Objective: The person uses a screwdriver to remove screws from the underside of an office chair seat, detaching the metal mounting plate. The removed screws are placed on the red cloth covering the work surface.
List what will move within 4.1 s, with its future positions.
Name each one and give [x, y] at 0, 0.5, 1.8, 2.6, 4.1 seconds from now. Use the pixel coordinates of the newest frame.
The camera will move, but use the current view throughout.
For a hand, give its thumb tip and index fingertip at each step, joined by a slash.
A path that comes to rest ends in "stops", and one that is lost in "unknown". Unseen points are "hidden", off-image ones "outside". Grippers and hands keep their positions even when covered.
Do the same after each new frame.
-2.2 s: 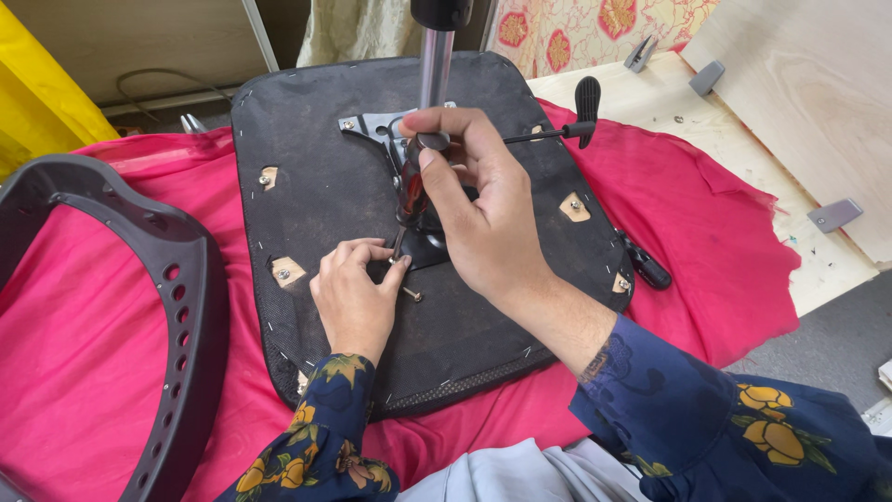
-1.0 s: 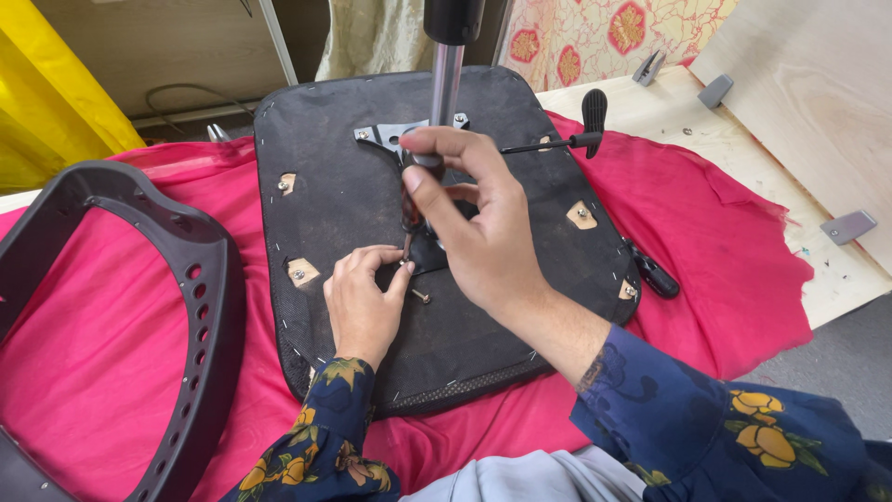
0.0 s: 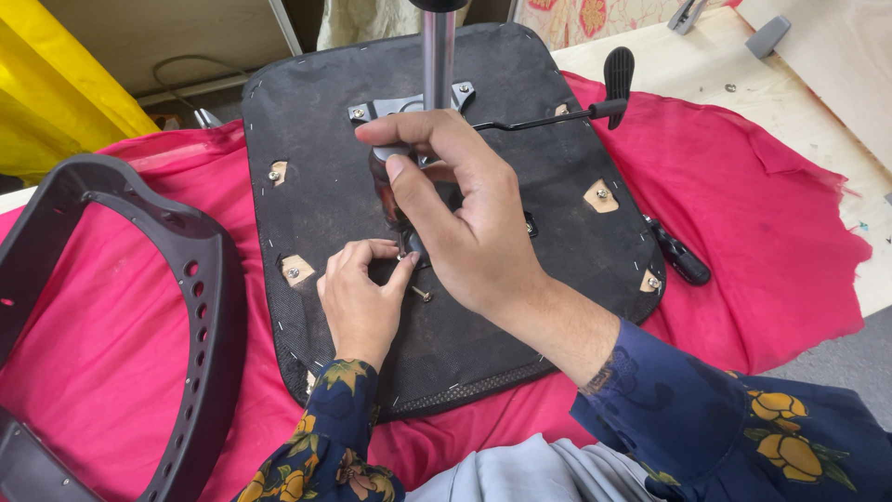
red and black screwdriver: [394, 206] [399, 199] [418, 218] [400, 217] [410, 205]
right hand: [393, 167]/[369, 139] [408, 156]/[388, 125] [425, 178]/[429, 150] [400, 182]/[388, 157] [419, 159]/[399, 129]

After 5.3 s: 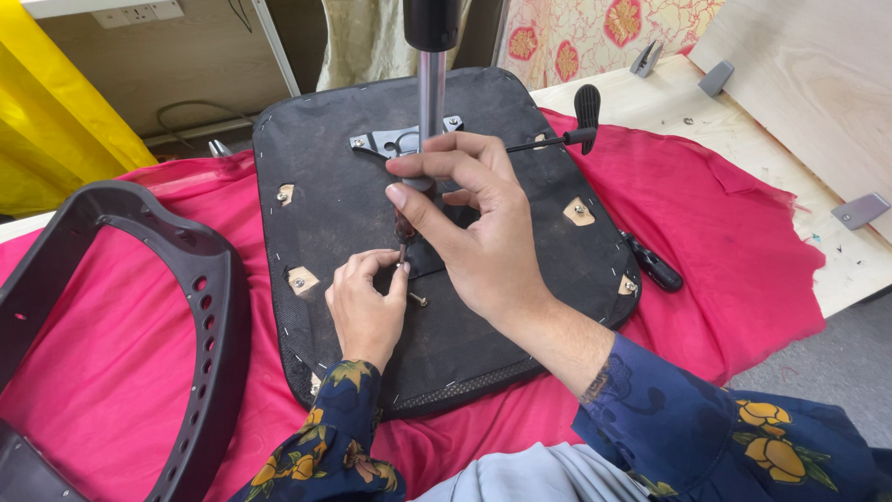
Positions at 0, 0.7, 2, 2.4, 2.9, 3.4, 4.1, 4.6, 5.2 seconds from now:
red and black screwdriver: [406, 223] [401, 219] [390, 181] [385, 194] [396, 202] [395, 210] [394, 226] [398, 223] [447, 241]
left hand: [404, 267]/[398, 260] [404, 266]/[397, 251] [405, 270]/[398, 262] [404, 272]/[398, 260] [403, 272]/[395, 257] [401, 272]/[394, 262] [411, 266]/[392, 272] [405, 270]/[400, 265] [411, 266]/[385, 274]
right hand: [404, 195]/[399, 169] [398, 197]/[392, 166] [391, 159]/[380, 130] [369, 166]/[367, 140] [384, 173]/[391, 148] [388, 184]/[390, 146] [372, 193]/[371, 175] [383, 188]/[382, 152] [536, 190]/[524, 199]

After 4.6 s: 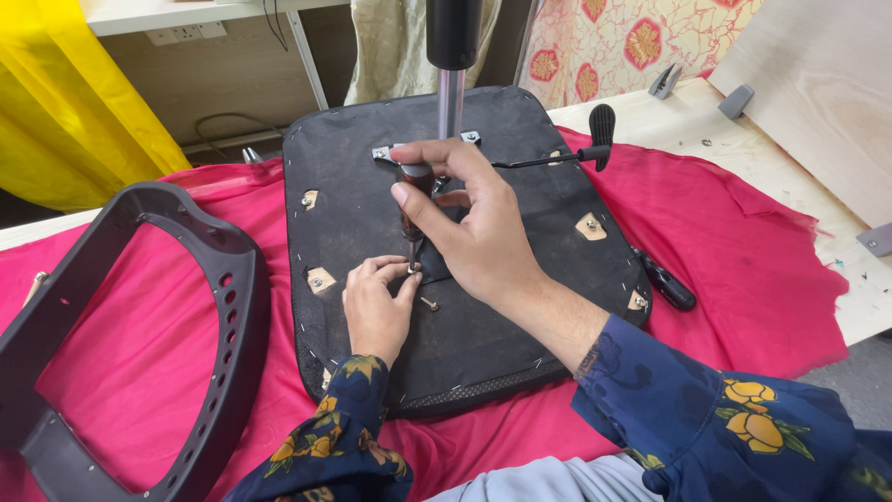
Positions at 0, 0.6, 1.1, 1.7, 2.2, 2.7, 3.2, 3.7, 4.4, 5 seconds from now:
red and black screwdriver: [413, 223] [458, 246] [469, 297] [484, 301] [507, 316] [598, 268] [603, 222] [571, 206] [548, 201] [557, 198]
left hand: [418, 275]/[414, 269] [425, 271]/[400, 278] [417, 276]/[408, 275] [387, 260]/[389, 272] [483, 289]/[463, 270] [520, 291]/[505, 247] [535, 285]/[518, 242] [536, 284]/[520, 242] [535, 286]/[520, 244] [529, 284]/[522, 249]
right hand: [401, 191]/[401, 159] [544, 201]/[533, 209] [521, 315]/[500, 284] [532, 357]/[491, 318] [527, 353]/[503, 324] [612, 296]/[614, 264] [606, 212]/[645, 185] [574, 178]/[590, 175] [541, 166]/[549, 138] [576, 150]/[579, 131]

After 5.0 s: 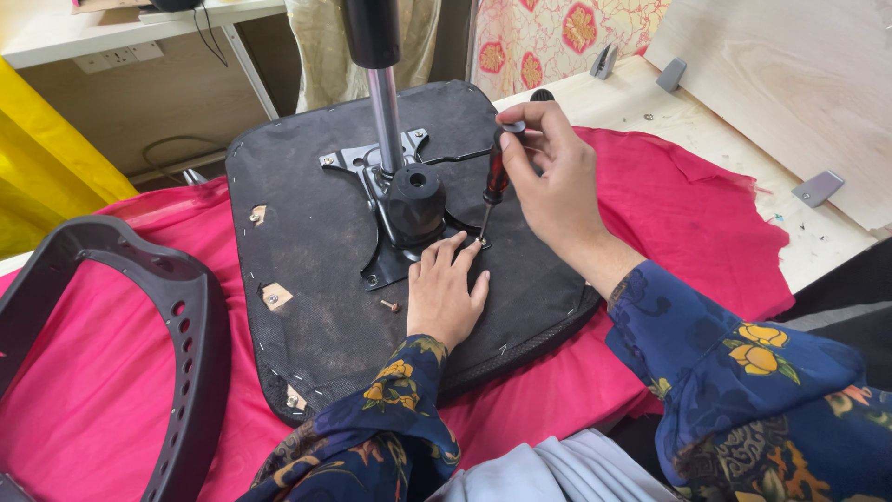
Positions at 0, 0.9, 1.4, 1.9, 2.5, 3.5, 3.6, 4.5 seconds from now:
right hand: [506, 138]/[506, 118] [505, 140]/[518, 120] [500, 140]/[508, 124] [487, 142]/[493, 127] [491, 136]/[492, 124] [499, 143]/[508, 128] [503, 140]/[505, 128] [522, 144]/[520, 126]

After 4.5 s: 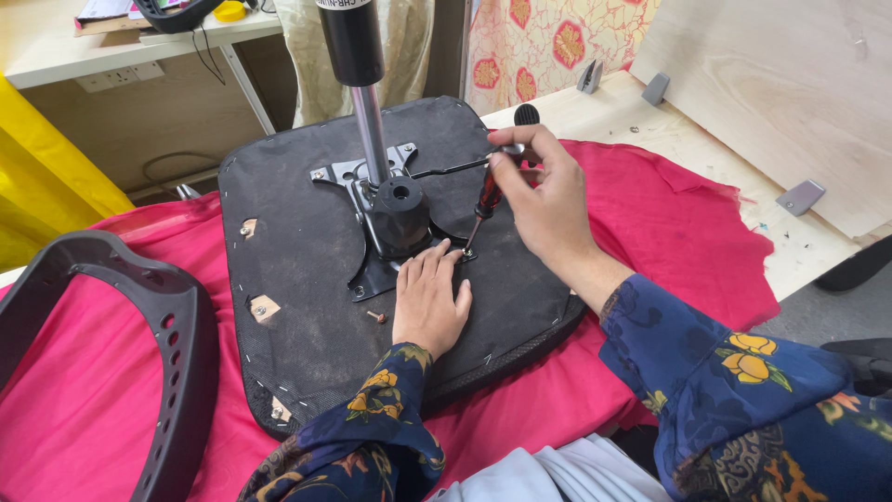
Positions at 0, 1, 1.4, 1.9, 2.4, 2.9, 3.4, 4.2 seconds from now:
right hand: [497, 157]/[495, 140] [502, 151]/[499, 138] [477, 160]/[484, 137] [485, 159]/[488, 146] [488, 158]/[491, 144] [482, 158]/[483, 138] stops

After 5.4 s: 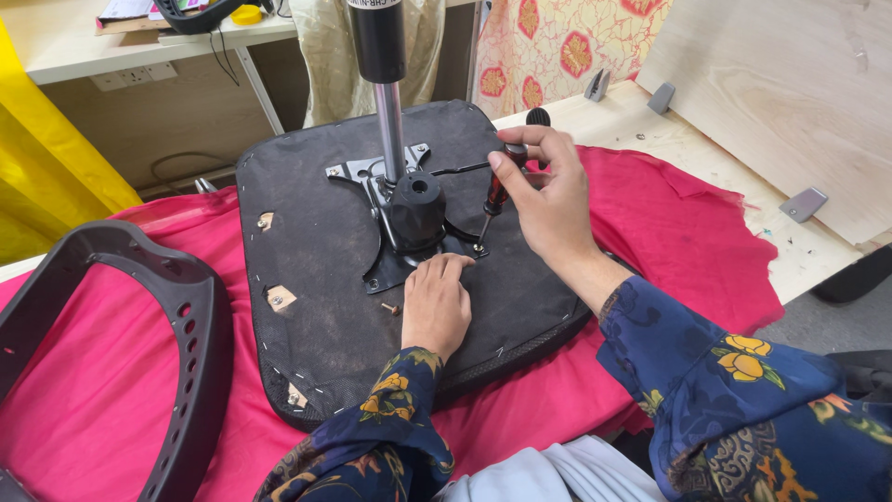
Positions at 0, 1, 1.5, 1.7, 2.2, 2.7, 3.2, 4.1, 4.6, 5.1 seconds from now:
right hand: [496, 160]/[503, 139] [510, 156]/[506, 135] [510, 158]/[511, 138] [500, 158]/[504, 140] [514, 146]/[510, 136] [532, 138]/[522, 128] [518, 149]/[517, 128] [508, 150]/[508, 139] [497, 153]/[501, 137] [507, 145]/[509, 129]

